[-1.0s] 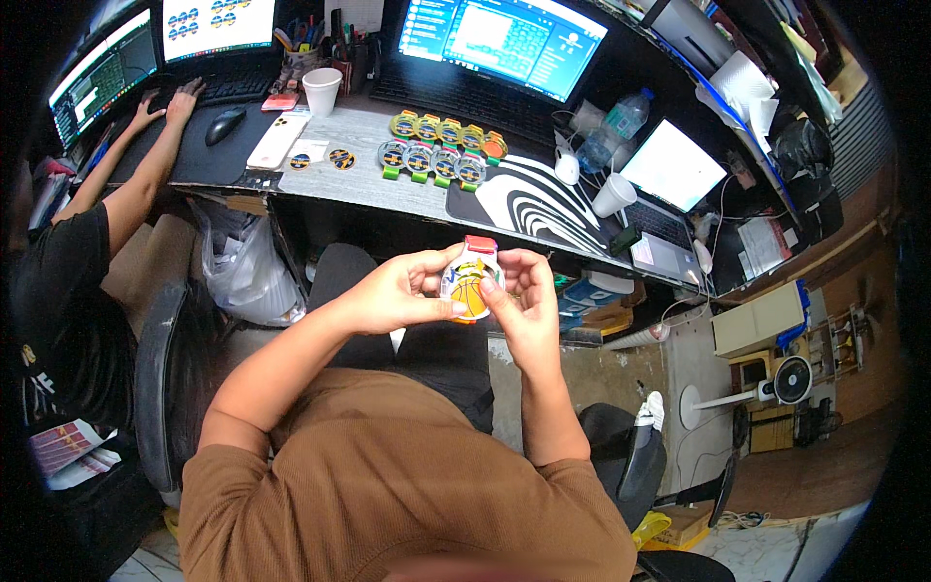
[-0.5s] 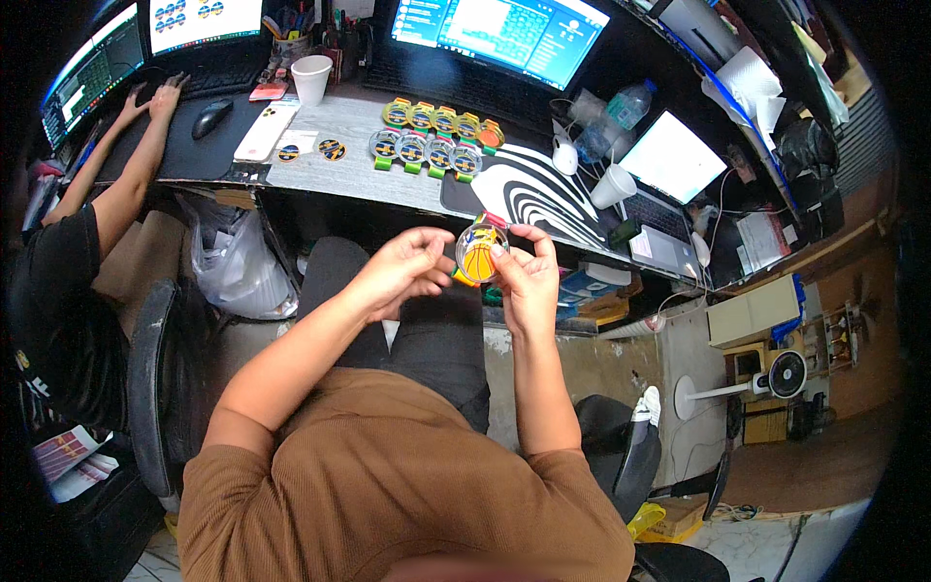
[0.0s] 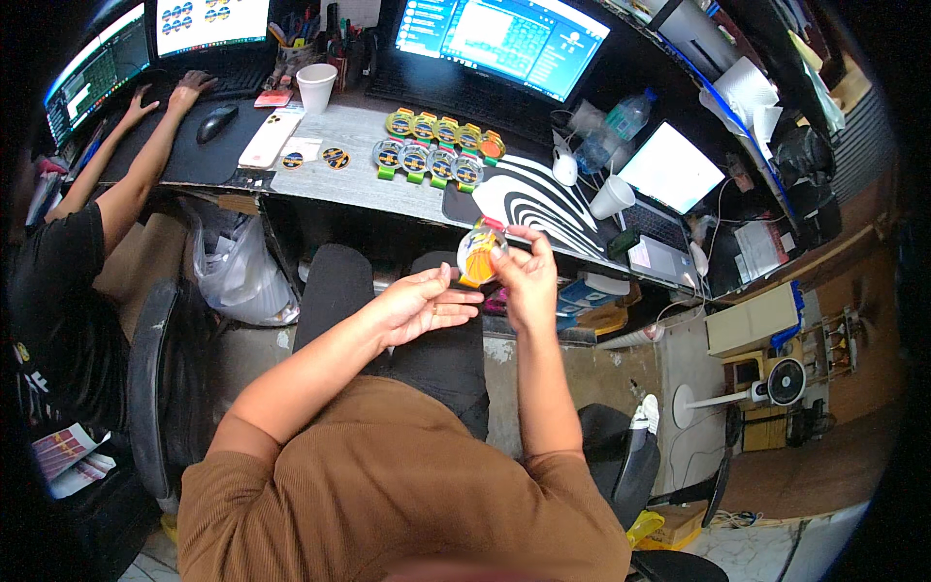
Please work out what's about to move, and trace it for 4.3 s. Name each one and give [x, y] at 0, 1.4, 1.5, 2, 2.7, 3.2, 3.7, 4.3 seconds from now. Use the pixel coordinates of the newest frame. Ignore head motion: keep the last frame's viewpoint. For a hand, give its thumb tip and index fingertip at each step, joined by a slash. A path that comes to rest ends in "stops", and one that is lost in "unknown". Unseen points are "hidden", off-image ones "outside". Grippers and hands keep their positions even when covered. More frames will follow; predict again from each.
silver medal with orange basketball design: [480, 255] [493, 182] [492, 182] [493, 183] [493, 183] [496, 182] [492, 177] [490, 176]
left hand: [448, 268]/[466, 276] [510, 232]/[498, 198] [509, 233]/[498, 199] [506, 238]/[495, 205] [507, 236]/[494, 204] [481, 254]/[468, 216] [427, 233]/[417, 198] [432, 227]/[418, 194]
right hand: [494, 255]/[510, 231] [496, 175]/[501, 173] [496, 176]/[501, 173] [505, 175]/[506, 178] [502, 176]/[505, 180] [523, 179]/[523, 182] [484, 202]/[498, 190] [465, 200]/[477, 188]

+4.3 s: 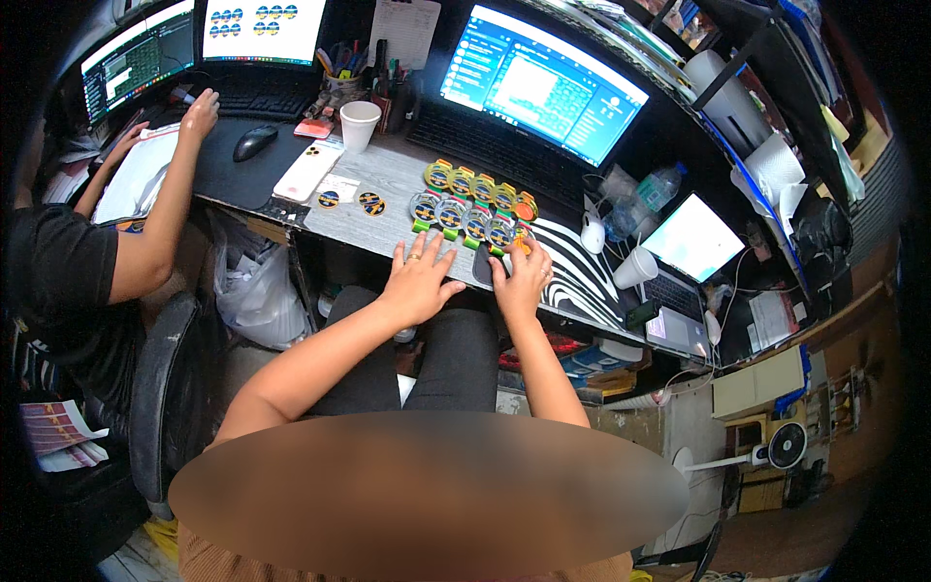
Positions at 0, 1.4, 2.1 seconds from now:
left hand: [460, 286]/[450, 250] [420, 344]/[431, 309] [406, 371]/[399, 353]
right hand: [495, 261]/[507, 251] [439, 344]/[442, 329] [439, 341]/[439, 331]

